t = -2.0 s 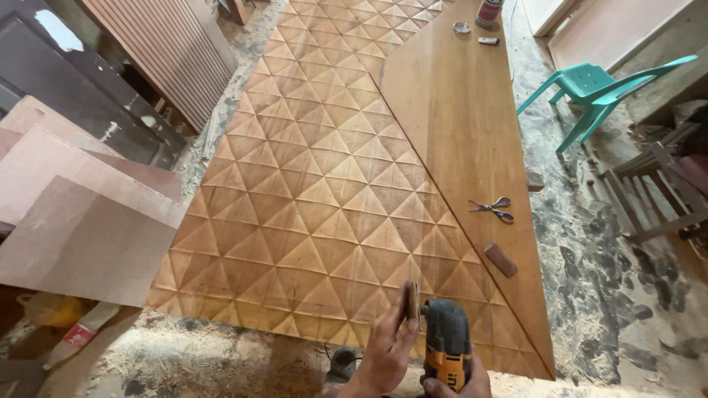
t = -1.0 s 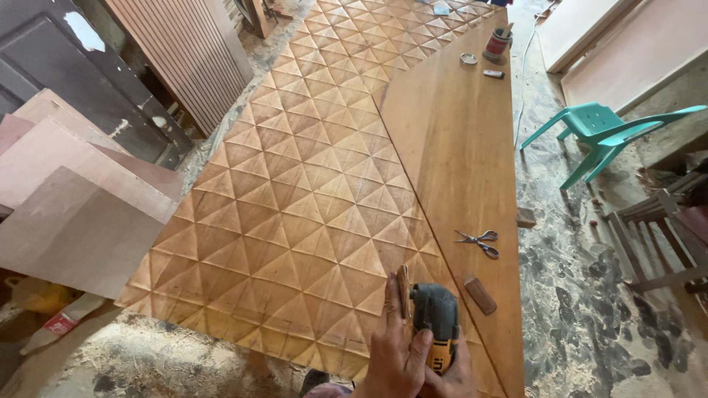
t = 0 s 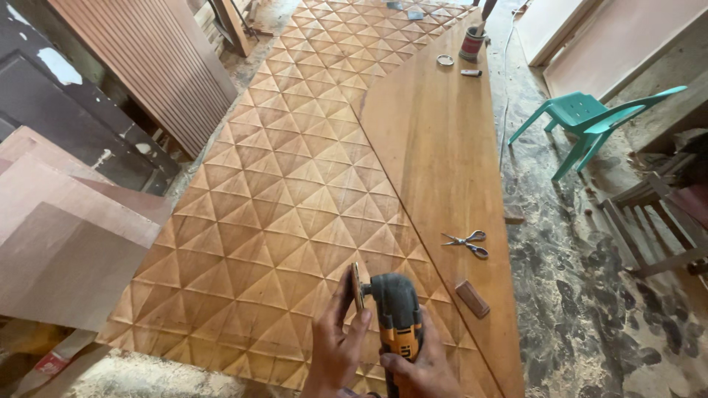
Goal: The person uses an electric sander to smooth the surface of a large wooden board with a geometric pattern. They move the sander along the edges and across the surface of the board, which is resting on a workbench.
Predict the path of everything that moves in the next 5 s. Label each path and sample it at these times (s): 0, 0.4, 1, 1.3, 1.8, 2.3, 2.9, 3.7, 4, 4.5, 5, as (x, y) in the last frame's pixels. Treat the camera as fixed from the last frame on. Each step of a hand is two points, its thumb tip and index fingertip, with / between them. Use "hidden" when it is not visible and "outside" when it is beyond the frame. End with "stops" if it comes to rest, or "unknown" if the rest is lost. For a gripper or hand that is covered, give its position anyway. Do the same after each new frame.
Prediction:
orange and black electric sander: (398, 323) (411, 320) (426, 319) (431, 319) (436, 317) (444, 313) (451, 312) (466, 315) (471, 307) stops
left hand: (366, 309)/(348, 270) (379, 300)/(363, 263) (400, 290)/(388, 255) (404, 289)/(396, 259) (405, 291)/(397, 256) (420, 303)/(407, 249) (428, 302)/(418, 244) (442, 303)/(454, 240) (438, 284)/(451, 228) (440, 284)/(435, 221) (442, 289)/(438, 229)
right hand: (383, 358)/(398, 305) (394, 353)/(408, 306) (408, 349)/(422, 304) (413, 349)/(425, 306) (417, 347)/(431, 303) (424, 342)/(438, 299) (430, 341)/(446, 297) (443, 345)/(455, 309) (447, 328)/(461, 293) (443, 329)/(464, 292) (453, 336)/(460, 295)

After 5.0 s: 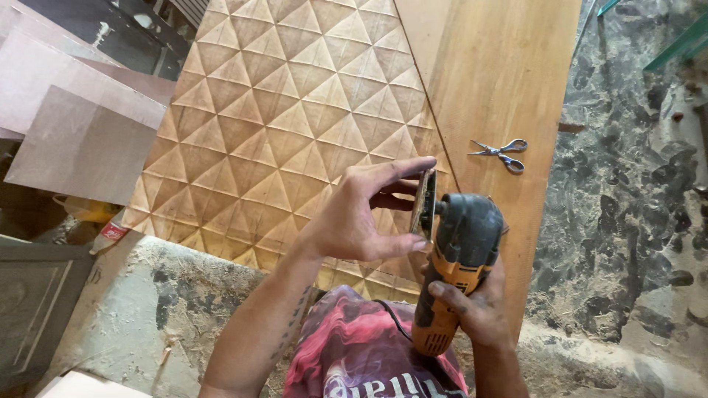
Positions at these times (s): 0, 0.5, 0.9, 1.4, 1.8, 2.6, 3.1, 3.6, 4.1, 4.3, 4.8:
orange and black electric sander: (460, 260) (470, 272) (471, 277) (481, 285) (479, 294) (478, 327) (441, 343) (410, 294) (483, 342) (501, 356) (469, 355)
left hand: (419, 243)/(430, 157) (428, 255)/(447, 169) (432, 270)/(448, 171) (411, 246)/(443, 164) (392, 248)/(445, 167) (398, 292)/(445, 208) (418, 247)/(442, 195) (410, 216)/(421, 208) (490, 266)/(475, 262) (506, 280)/(491, 274) (479, 288)/(469, 278)
right hand: (435, 284)/(456, 237) (440, 296)/(458, 254) (440, 300)/(479, 242) (434, 306)/(485, 257) (425, 311)/(497, 272) (426, 334)/(506, 293) (381, 361)/(481, 304) (426, 318)/(449, 261) (500, 254)/(489, 242) (514, 264)/(510, 262) (493, 268)/(490, 261)

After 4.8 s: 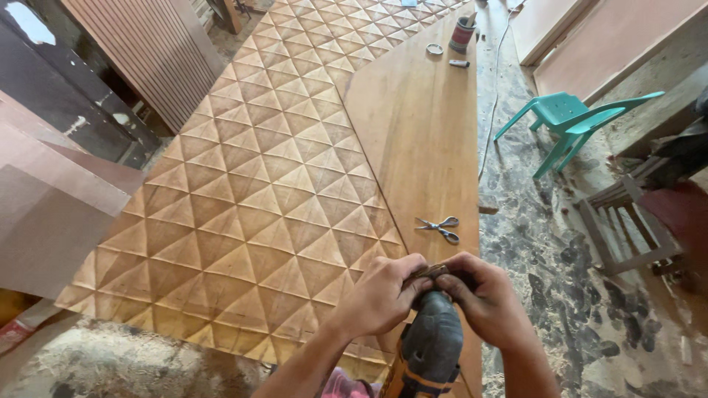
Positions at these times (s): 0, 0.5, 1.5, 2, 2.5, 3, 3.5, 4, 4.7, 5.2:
orange and black electric sander: (430, 348) (383, 320) (378, 305) (378, 299) (376, 301) (375, 311) (384, 320) (390, 322) (394, 329) (393, 338)
left hand: (430, 279)/(423, 277) (383, 256)/(377, 256) (364, 229)/(366, 236) (360, 230)/(361, 243) (349, 228)/(364, 233) (352, 238)/(378, 231) (371, 251)/(386, 242) (379, 253)/(387, 246) (388, 261)/(393, 251) (369, 258)/(395, 259)
right hand: (441, 279)/(438, 276) (403, 272)/(403, 274) (411, 273)/(399, 260) (348, 343)/(380, 302) (343, 351)/(382, 305) (345, 353)/(386, 306) (350, 356)/(406, 303) (359, 358)/(407, 306) (364, 363)/(410, 314) (359, 373)/(409, 319)

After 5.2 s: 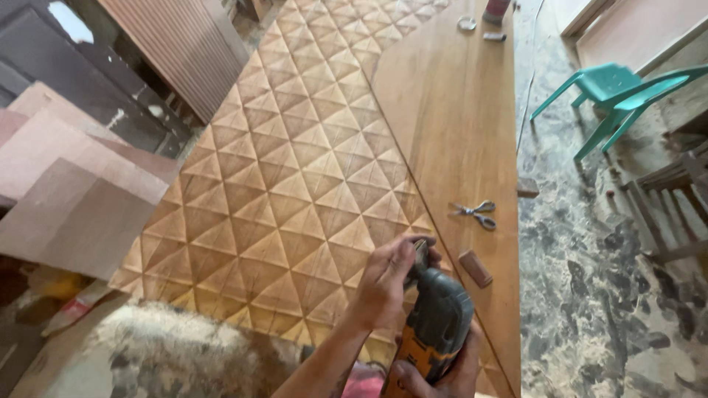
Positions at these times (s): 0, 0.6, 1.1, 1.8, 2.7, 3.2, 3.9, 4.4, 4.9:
orange and black electric sander: (435, 325) (437, 330) (462, 324) (426, 326) (445, 325) (432, 328) (428, 328) (424, 327) (446, 317)
left hand: (409, 242)/(435, 243) (398, 235)/(434, 238) (304, 183)/(361, 157) (346, 259)/(406, 177) (407, 266)/(430, 234) (438, 234)/(414, 242) (409, 222)/(407, 232) (343, 212)/(355, 211) (282, 256)/(311, 168)
right hand: (399, 359)/(450, 306) (398, 370)/(453, 314) (432, 353)/(473, 294) (407, 362)/(419, 301) (417, 362)/(419, 303) (418, 362)/(426, 305) (409, 360)/(424, 300) (406, 363)/(421, 301) (421, 359)/(432, 297)

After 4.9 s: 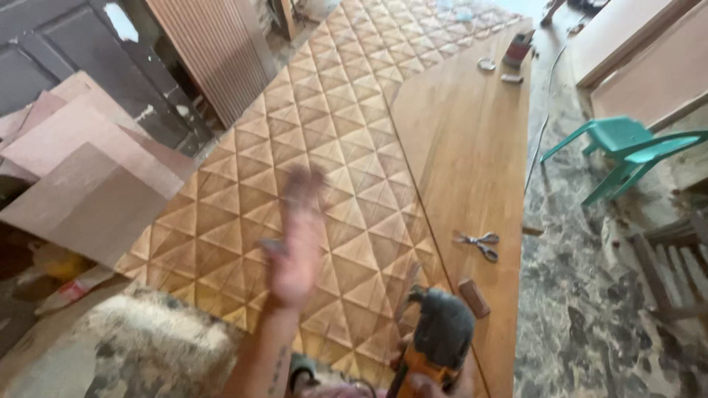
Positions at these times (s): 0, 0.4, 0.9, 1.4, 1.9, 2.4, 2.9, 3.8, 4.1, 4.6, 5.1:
orange and black electric sander: (438, 337) (437, 350) (417, 335) (415, 345) (431, 339) (430, 344) (415, 357) (433, 355) (434, 354) (442, 356) (437, 364)
left hand: (298, 248)/(331, 176) (290, 254)/(325, 177) (348, 292)/(362, 204) (356, 289)/(396, 220) (362, 304)/(384, 222) (372, 317)/(401, 243) (388, 332)/(410, 254) (391, 290)/(391, 280) (400, 289)/(399, 289) (405, 287)/(404, 290) (397, 290)/(427, 219)
right hand: (411, 375)/(426, 317) (404, 385)/(430, 325) (408, 372)/(422, 324) (426, 337)/(401, 320) (422, 344)/(420, 319) (392, 332)/(408, 316) (391, 336)/(407, 320) (400, 391)/(436, 340) (402, 390)/(440, 338) (408, 391)/(445, 342) (418, 396)/(437, 333)

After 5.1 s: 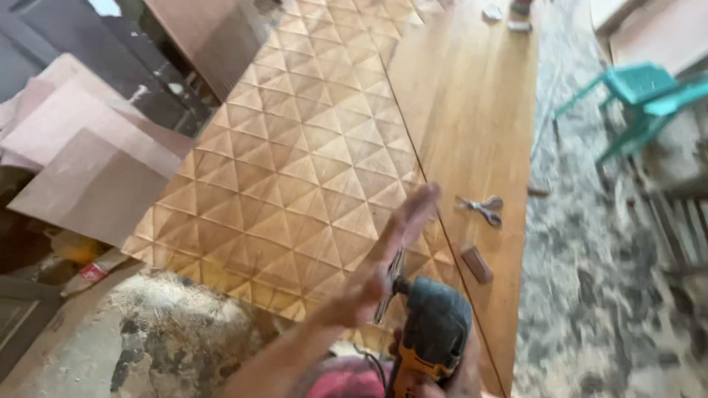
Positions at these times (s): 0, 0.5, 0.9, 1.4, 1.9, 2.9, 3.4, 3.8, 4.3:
orange and black electric sander: (431, 334) (430, 328) (419, 338) (406, 343) (404, 327) (425, 337) (417, 335) (412, 348) (420, 356)
left hand: (371, 266)/(408, 187) (416, 252)/(422, 244) (411, 237)/(393, 262) (382, 236)/(379, 248) (386, 256)/(381, 257) (403, 273)/(388, 285) (410, 254)/(387, 267) (398, 268)/(384, 279) (400, 273)/(388, 287)
right hand: (412, 365)/(433, 303) (414, 362)/(415, 306) (401, 369)/(409, 300) (386, 374)/(403, 310) (382, 374)/(421, 310) (395, 375)/(434, 317) (391, 380)/(430, 318) outside/(425, 325) outside/(427, 346)

